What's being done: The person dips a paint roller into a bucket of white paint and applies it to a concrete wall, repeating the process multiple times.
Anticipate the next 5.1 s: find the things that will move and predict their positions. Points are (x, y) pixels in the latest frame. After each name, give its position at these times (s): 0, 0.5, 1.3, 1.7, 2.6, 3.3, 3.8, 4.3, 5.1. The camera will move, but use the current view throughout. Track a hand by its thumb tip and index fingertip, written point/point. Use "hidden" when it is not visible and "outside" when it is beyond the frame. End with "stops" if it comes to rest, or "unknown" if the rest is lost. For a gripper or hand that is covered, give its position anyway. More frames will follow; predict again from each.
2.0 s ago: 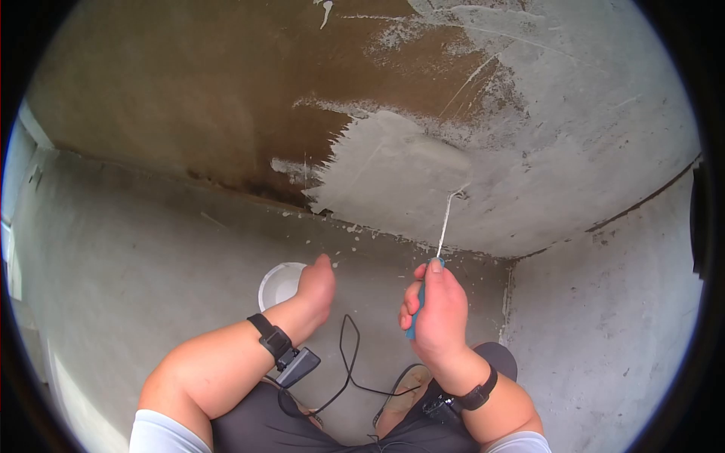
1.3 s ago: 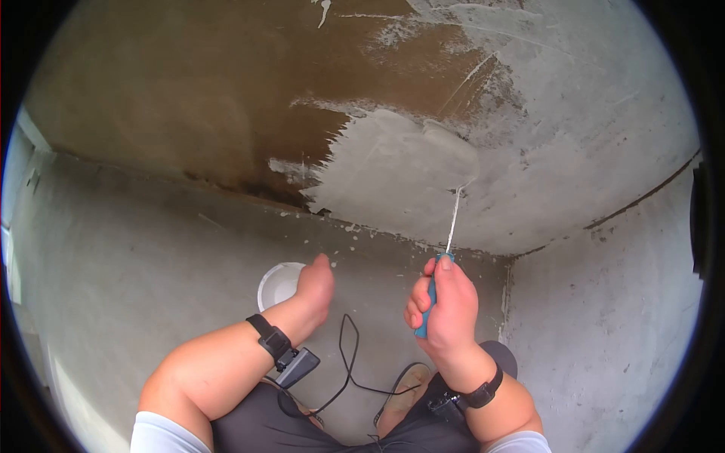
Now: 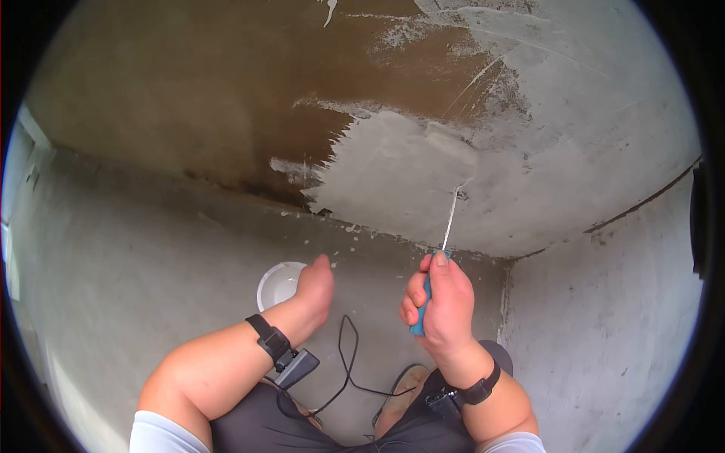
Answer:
small paint roller with blue handle: (454, 204) (445, 209) (444, 204) (466, 221) (467, 216) (426, 227) (409, 198) (382, 213) (368, 221)
right hand: (444, 254)/(425, 269) (438, 264)/(421, 279) (433, 263)/(417, 278) (453, 275)/(435, 287) (458, 272)/(438, 285) (416, 273)/(405, 287) (404, 254)/(389, 271) (376, 253)/(363, 271) (366, 245)/(354, 260)

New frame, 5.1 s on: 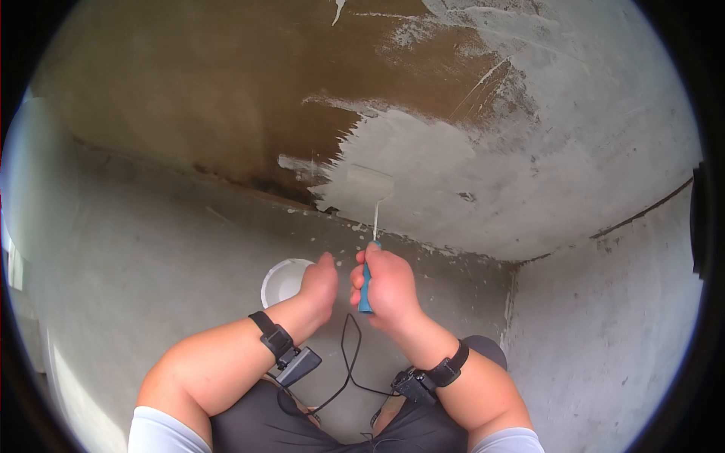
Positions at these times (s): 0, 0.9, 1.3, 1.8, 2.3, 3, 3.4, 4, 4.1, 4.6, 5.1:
small paint roller with blue handle: (376, 220) (417, 202) (437, 200) (371, 160) (422, 201) (430, 191) (391, 165) (397, 202) (387, 196) (340, 174) (363, 223)
right hand: (374, 244)/(361, 258) (413, 264)/(416, 270) (439, 257)/(443, 265) (379, 224)/(385, 233) (429, 257)/(435, 265) (428, 250)/(428, 261) (395, 227)/(398, 238) (404, 257)/(410, 260) (399, 251)/(405, 254) (354, 229)/(363, 235) (388, 263)/(399, 266)

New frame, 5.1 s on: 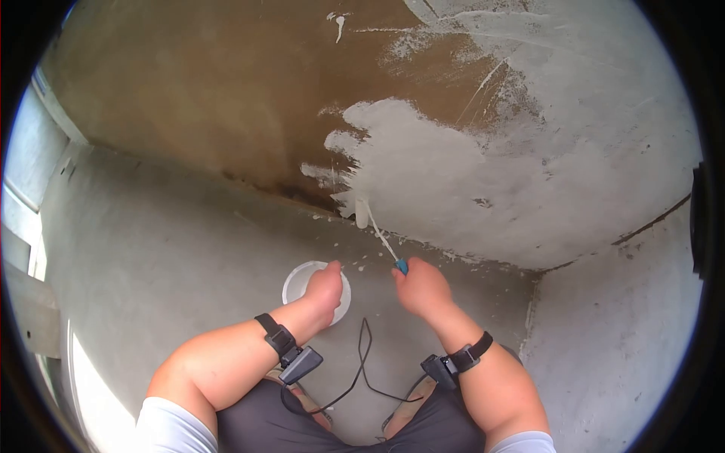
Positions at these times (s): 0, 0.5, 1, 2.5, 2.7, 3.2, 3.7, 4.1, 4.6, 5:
small paint roller with blue handle: (377, 231) (360, 278) (356, 308) (354, 308) (349, 305) (350, 308) (348, 305) (344, 296) (351, 299) (351, 296)
left hand: (340, 263)/(345, 276) (325, 262)/(331, 272) (325, 266)/(331, 277) (323, 263)/(330, 275) (321, 263)/(328, 276) (324, 262)/(331, 274) (325, 262)/(332, 275) (331, 260)/(338, 273) (331, 262)/(337, 275) (322, 265)/(329, 276)
right hand: (400, 270)/(412, 274) (394, 304)/(401, 307) (367, 317)/(368, 326) (361, 307)/(358, 313) (353, 305)/(352, 313) (357, 306)/(356, 314) (354, 308)/(352, 316) (373, 316)/(374, 320) (369, 314)/(379, 318) (378, 320)/(381, 322)

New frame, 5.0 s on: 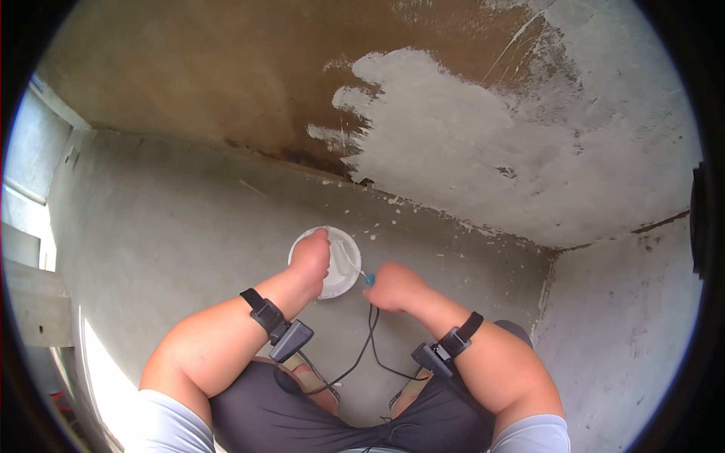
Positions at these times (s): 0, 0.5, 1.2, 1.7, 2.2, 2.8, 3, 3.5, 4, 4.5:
small paint roller with blue handle: (355, 266) (359, 267) (365, 271) (364, 268) (362, 261) (356, 273) (358, 276) (358, 273) (365, 228) (377, 195)
right hand: (382, 293)/(386, 296) (382, 289)/(394, 301) (377, 293)/(391, 303) (388, 295)/(393, 300) (389, 298)/(393, 300) (379, 298)/(377, 299) (378, 301)/(377, 302) (384, 300)/(381, 300) (399, 272)/(401, 269) (393, 249)/(403, 242)

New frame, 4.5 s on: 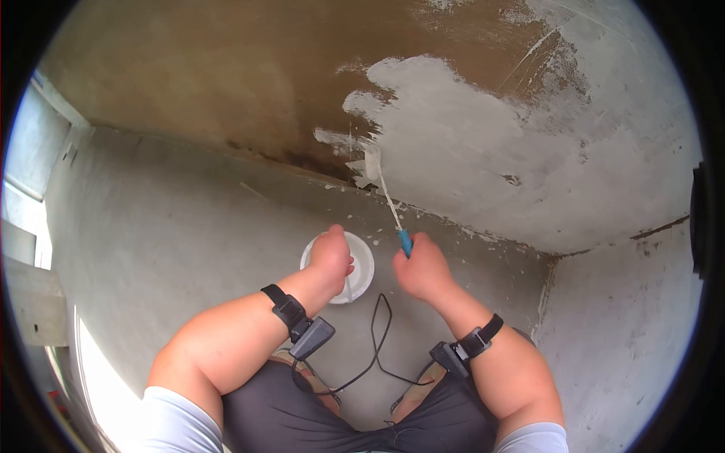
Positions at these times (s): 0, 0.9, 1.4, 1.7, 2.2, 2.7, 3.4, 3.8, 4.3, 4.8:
small paint roller with blue handle: (389, 199) (315, 174) (363, 188) (395, 201) (364, 192) (314, 179) (402, 209) (363, 199) (306, 182) (364, 200)
small white paint bucket: (338, 267) (329, 263) (328, 265) (328, 266) (327, 263) (294, 267) (314, 261) (299, 263) (253, 291) (286, 274)
left hand: (340, 230)/(348, 239) (318, 234)/(325, 251) (336, 229)/(342, 247) (355, 229)/(359, 246) (342, 228)/(348, 246) (302, 240)/(309, 256) (325, 235)/(333, 252) (302, 238)/(307, 250) (247, 265)/(256, 277) (282, 246)/(288, 260)
right hand: (404, 251)/(413, 245) (333, 209)/(345, 205) (385, 230)/(396, 227) (413, 247)/(426, 244) (385, 231)/(396, 228) (333, 205)/(347, 202) (416, 253)/(424, 253) (378, 239)/(387, 239) (320, 213)/(330, 214) (382, 232)/(393, 231)

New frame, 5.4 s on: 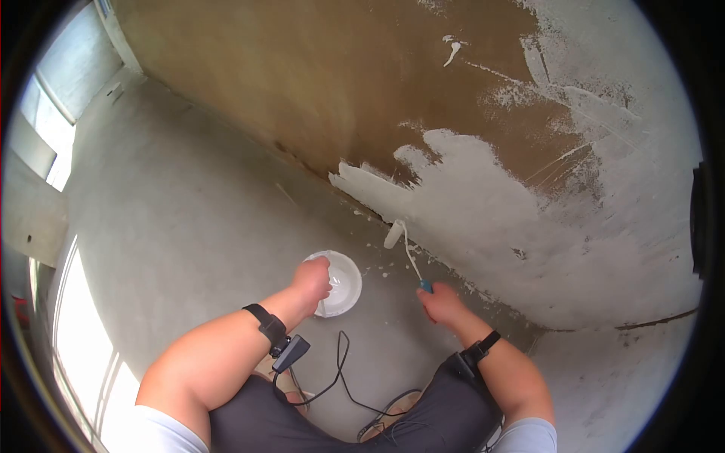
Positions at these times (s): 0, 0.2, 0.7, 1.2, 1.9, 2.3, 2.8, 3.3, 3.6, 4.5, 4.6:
small paint roller with blue handle: (409, 255) (381, 269) (359, 312) (358, 311) (359, 318) (377, 321) (367, 283) (397, 239) (388, 241) (328, 202) (329, 202)
small white paint bucket: (330, 283) (324, 289) (328, 294) (332, 288) (336, 300) (340, 312) (318, 287) (296, 293) (283, 293) (228, 278) (232, 280)
left hand: (330, 260)/(331, 268) (317, 268)/(319, 274) (323, 277)/(326, 284) (336, 275)/(338, 283) (342, 269)/(336, 275) (326, 257)/(328, 272) (300, 235)/(311, 255) (287, 246)/(289, 259) (277, 260)/(280, 271) (241, 272)/(252, 282) (245, 274)/(255, 282)
right hand: (420, 294)/(429, 304) (404, 306)/(411, 319) (380, 329)/(388, 341) (360, 310)/(363, 318) (358, 323)/(363, 332) (403, 337)/(413, 345) (410, 325)/(414, 321) (408, 276)/(409, 278) (399, 275)/(404, 274) (336, 230)/(346, 232) (338, 229)/(347, 230)

